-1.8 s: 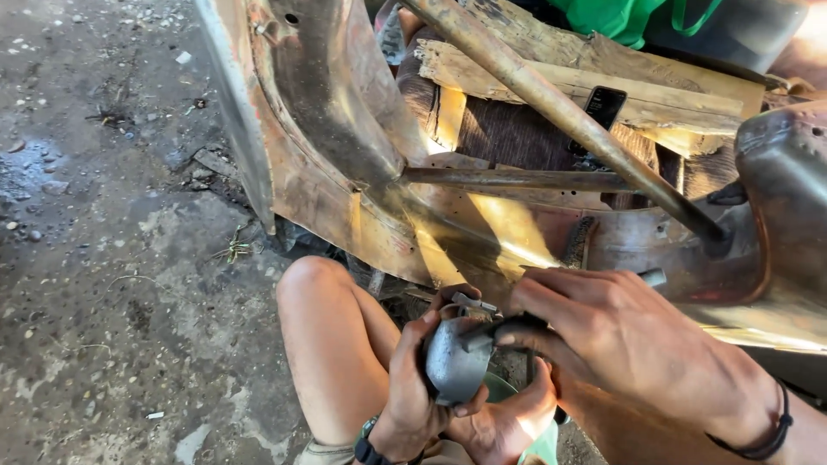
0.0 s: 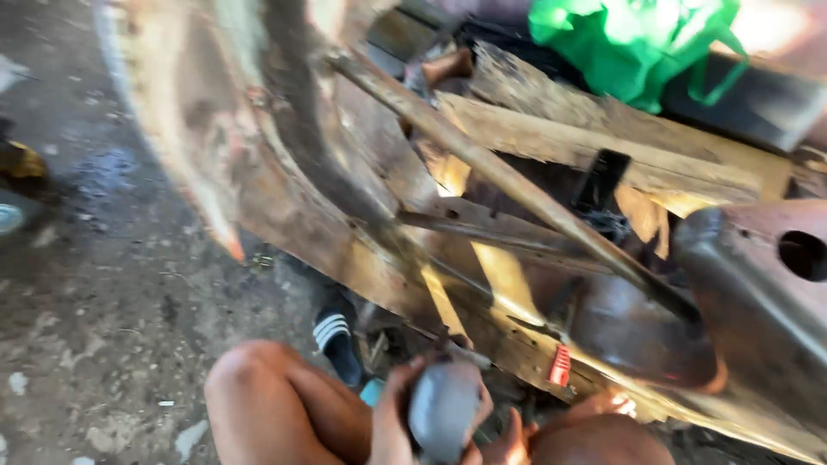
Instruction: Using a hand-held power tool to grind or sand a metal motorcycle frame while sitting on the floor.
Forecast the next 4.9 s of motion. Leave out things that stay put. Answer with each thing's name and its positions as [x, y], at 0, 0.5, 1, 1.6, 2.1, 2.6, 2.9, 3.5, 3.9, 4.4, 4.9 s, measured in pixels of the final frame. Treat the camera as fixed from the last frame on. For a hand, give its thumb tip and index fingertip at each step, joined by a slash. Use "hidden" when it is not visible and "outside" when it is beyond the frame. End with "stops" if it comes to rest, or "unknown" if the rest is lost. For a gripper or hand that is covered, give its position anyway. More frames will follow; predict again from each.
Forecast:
rounded gray metal housing: [445, 407] [438, 411] outside [499, 450] [491, 459] outside outside outside outside [556, 454] [557, 372]
long black hand brush: hidden hidden outside outside [576, 442] outside outside outside outside outside [640, 406]
left hand: [407, 357]/[450, 356] [405, 362]/[467, 366] [435, 417]/[483, 392] [475, 402]/[528, 397] [478, 408]/[523, 393] [497, 423]/[546, 411] [509, 437]/[561, 432] [536, 454]/[588, 439] [544, 454]/[593, 441] [543, 402]/[595, 397] [553, 333]/[596, 326]

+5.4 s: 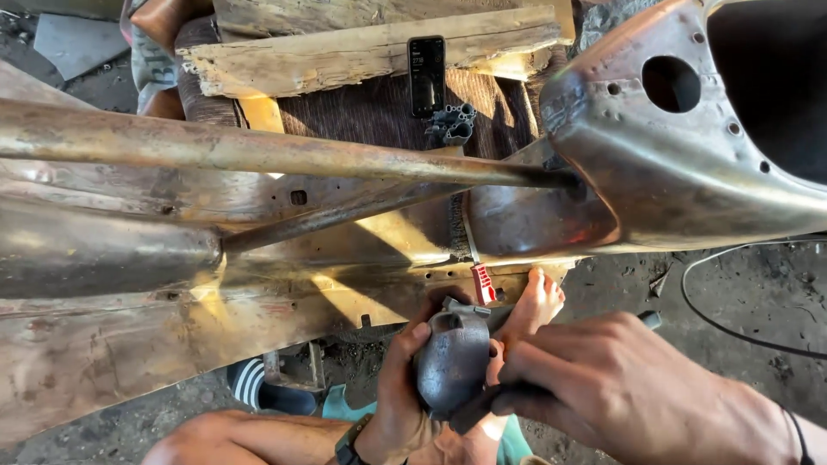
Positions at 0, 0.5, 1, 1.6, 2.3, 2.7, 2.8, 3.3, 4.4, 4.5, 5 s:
rounded gray metal housing: [452, 359] [448, 356] [441, 357] [443, 355] [454, 366] [453, 371] [455, 371] [442, 374] [437, 365] [434, 361] [446, 367]
long black hand brush: [523, 389] [520, 380] [508, 388] [518, 362] [520, 399] [532, 364] [513, 410] [508, 412] [501, 412] [516, 377] [532, 352]
left hand: [422, 320]/[466, 291] [415, 324]/[455, 290] [410, 329]/[448, 293] [409, 321]/[450, 289] [420, 332]/[462, 299] [422, 335]/[465, 301] [421, 334]/[465, 302] [411, 339]/[452, 307] [406, 333]/[446, 299] [401, 329]/[442, 294] [418, 332]/[454, 299]
right hand: [517, 393]/[512, 377] [524, 391]/[508, 364] [509, 392]/[509, 376] [506, 380]/[500, 350] [521, 407]/[527, 396] [529, 406]/[528, 392] [526, 425]/[520, 402] [502, 435]/[490, 382] [521, 415]/[497, 393] [520, 393]/[513, 368] [515, 407]/[497, 380]

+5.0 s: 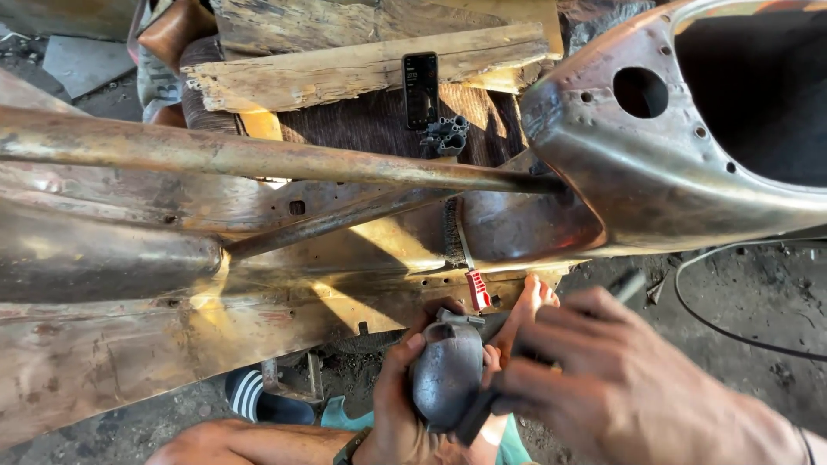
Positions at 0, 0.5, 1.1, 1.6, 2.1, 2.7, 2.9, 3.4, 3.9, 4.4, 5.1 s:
long black hand brush: [530, 355] [531, 368] [526, 362] [526, 374] [531, 358] [529, 366] [542, 336] [533, 346] [531, 370] [533, 383] [531, 341]
left hand: [419, 338]/[455, 305] [424, 344]/[465, 310] [425, 342]/[460, 309] [435, 347]/[466, 312] [427, 344]/[462, 310] [427, 343]/[464, 309] [426, 344]/[461, 310] [420, 341]/[461, 310] [425, 348]/[461, 314] stops
right hand: [514, 410]/[496, 382] [517, 405]/[489, 378] [520, 404]/[505, 382] [520, 402]/[493, 388] [527, 406]/[511, 388] [523, 408]/[505, 389] [520, 387]/[503, 373] [526, 389]/[516, 368] [517, 407]/[503, 385] [521, 406]/[505, 393] [515, 390]/[505, 364]

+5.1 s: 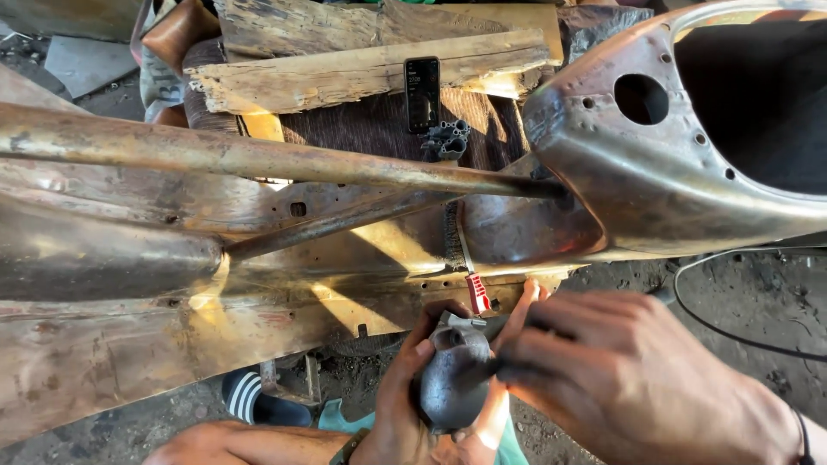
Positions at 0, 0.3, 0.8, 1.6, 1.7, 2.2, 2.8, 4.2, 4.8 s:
rounded gray metal housing: [455, 373] [460, 374] [464, 368] [465, 368] [467, 368] [458, 358] [465, 365] [471, 369] [469, 371]
long black hand brush: [534, 342] [538, 340] [539, 365] [535, 386] [546, 349] [544, 360] [542, 365] [542, 392] [534, 398]
left hand: [429, 349]/[464, 314] [439, 351]/[467, 311] [440, 342]/[469, 307] [444, 348]/[470, 304] [443, 348]/[467, 305] [431, 330]/[444, 290] [448, 339]/[458, 304] [465, 350]/[468, 316] [461, 349]/[465, 316]
right hand: [517, 391]/[508, 365] [520, 385]/[513, 360] [528, 392]/[522, 369] [530, 392]/[501, 391] [529, 385]/[514, 371] [527, 395]/[516, 362] [527, 385]/[508, 376] [526, 414]/[523, 401] [529, 396]/[517, 403]

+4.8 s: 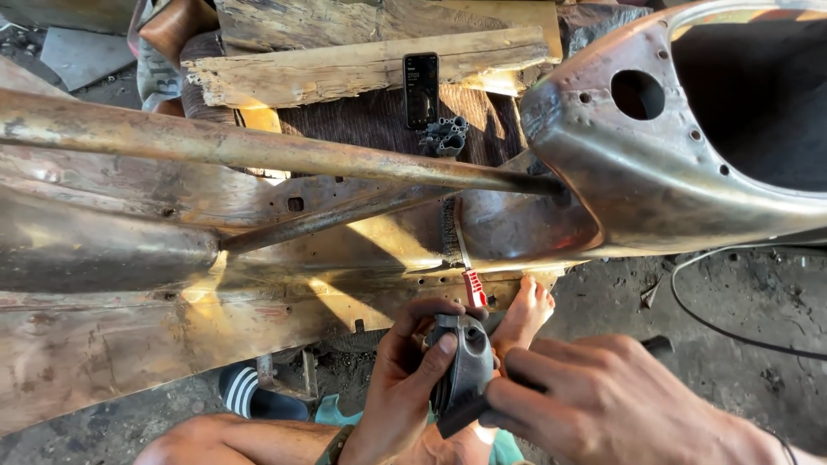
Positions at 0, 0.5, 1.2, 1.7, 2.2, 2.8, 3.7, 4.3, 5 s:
long black hand brush: [527, 390] [530, 386] [534, 355] [527, 369] [526, 370] [541, 348] [528, 393] [527, 382] [532, 367]
right hand: [522, 388]/[509, 396] [517, 398]/[516, 389] [519, 384]/[511, 372] [513, 385]/[512, 370] [506, 390]/[510, 373] [518, 381]/[508, 363] [523, 401]/[512, 393] [523, 389]/[502, 380] [519, 389]/[510, 372]

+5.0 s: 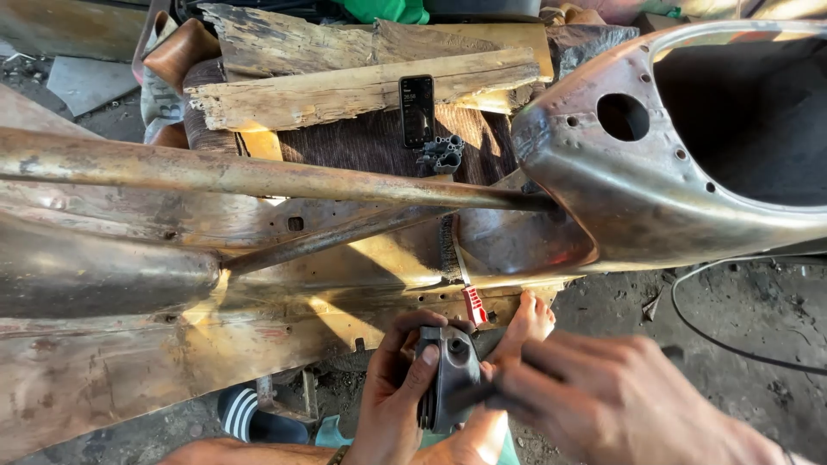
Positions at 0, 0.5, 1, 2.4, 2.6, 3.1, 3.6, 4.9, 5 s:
long black hand brush: [527, 381] [530, 364] [523, 372] [525, 374] [526, 394] [528, 390] [527, 369] [524, 363] [520, 391]

